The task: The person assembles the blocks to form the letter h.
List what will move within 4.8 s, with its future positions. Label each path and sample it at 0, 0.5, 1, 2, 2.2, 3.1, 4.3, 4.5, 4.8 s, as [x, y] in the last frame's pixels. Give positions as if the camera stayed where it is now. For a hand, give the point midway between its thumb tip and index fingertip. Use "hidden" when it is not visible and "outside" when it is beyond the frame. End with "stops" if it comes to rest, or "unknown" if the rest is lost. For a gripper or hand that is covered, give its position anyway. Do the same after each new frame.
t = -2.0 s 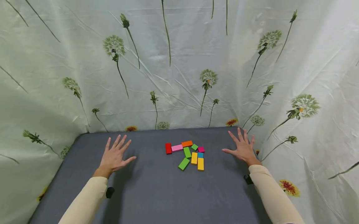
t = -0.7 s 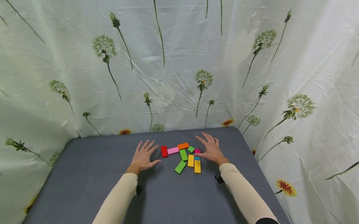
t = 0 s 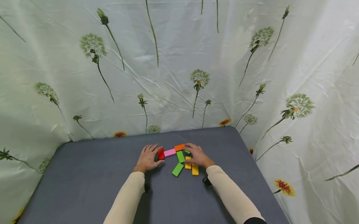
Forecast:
red rectangular block: [161, 154] [161, 154] [162, 154] [159, 154] [160, 155] [154, 166] [139, 192] [136, 193] [129, 193]
left hand: [161, 155] [161, 156] [160, 156] [157, 158] [159, 156] [153, 166] [139, 194] [135, 194] [128, 195]

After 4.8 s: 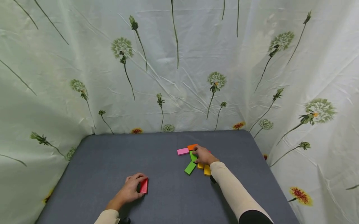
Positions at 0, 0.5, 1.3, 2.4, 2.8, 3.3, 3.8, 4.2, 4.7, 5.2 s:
red rectangular block: [145, 186] [137, 186] stops
green rectangular block: [193, 157] [193, 157] [193, 157] [193, 156] [193, 155] [185, 155] [164, 160] [151, 163] [140, 167] [139, 170]
left hand: [143, 187] [136, 188] [137, 189] [135, 187] stops
right hand: [191, 159] [191, 159] [191, 159] [192, 159] [191, 157] [183, 156] [162, 162] [148, 165] [137, 170] [136, 171]

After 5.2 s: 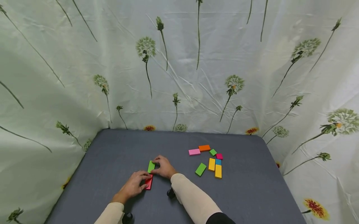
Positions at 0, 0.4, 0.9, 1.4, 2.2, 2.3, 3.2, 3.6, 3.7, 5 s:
green rectangular block: [201, 169] [201, 169] [201, 169] [201, 169] [201, 169] [201, 169] [200, 169] [198, 168] [194, 166] [157, 154]
right hand: [149, 168] [149, 167] [148, 168] [157, 166] [197, 168] [198, 169] [198, 171] [196, 169] [193, 168] [154, 155]

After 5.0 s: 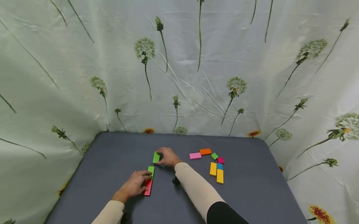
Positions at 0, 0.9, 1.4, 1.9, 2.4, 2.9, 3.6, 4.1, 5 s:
light pink rectangular block: [195, 156] [195, 156] [195, 156] [195, 156] [195, 156] [194, 155] [193, 158] [193, 158] [167, 150]
right hand: [154, 159] [150, 160] [149, 161] [166, 155] [189, 154] [190, 156] [190, 160] [191, 160] [165, 151]

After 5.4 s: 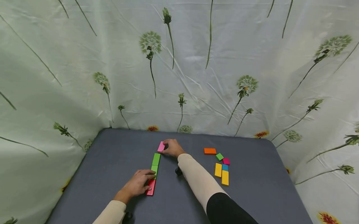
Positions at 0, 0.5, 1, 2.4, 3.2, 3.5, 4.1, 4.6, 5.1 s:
yellow rectangular block: [218, 170] [218, 170] [218, 170] [218, 170] [218, 170] [219, 170] [216, 170] [201, 181] [192, 190]
right hand: [160, 148] [157, 149] [157, 149] [193, 159] [216, 171] [216, 171] [213, 171] [197, 183] [188, 191]

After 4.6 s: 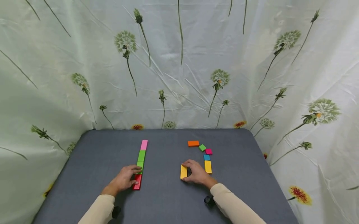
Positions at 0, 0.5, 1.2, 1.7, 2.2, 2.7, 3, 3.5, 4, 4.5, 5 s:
yellow rectangular block: [184, 172] [176, 181] stops
yellow rectangular block: [208, 167] [208, 167] [208, 167] [208, 167] [208, 167] [208, 168] [208, 169] [191, 166] [178, 165] stops
right hand: [180, 174] [172, 183] [175, 179] [200, 167] [205, 168] [207, 170] [206, 170] [189, 167] [176, 167] [173, 168] [171, 178]

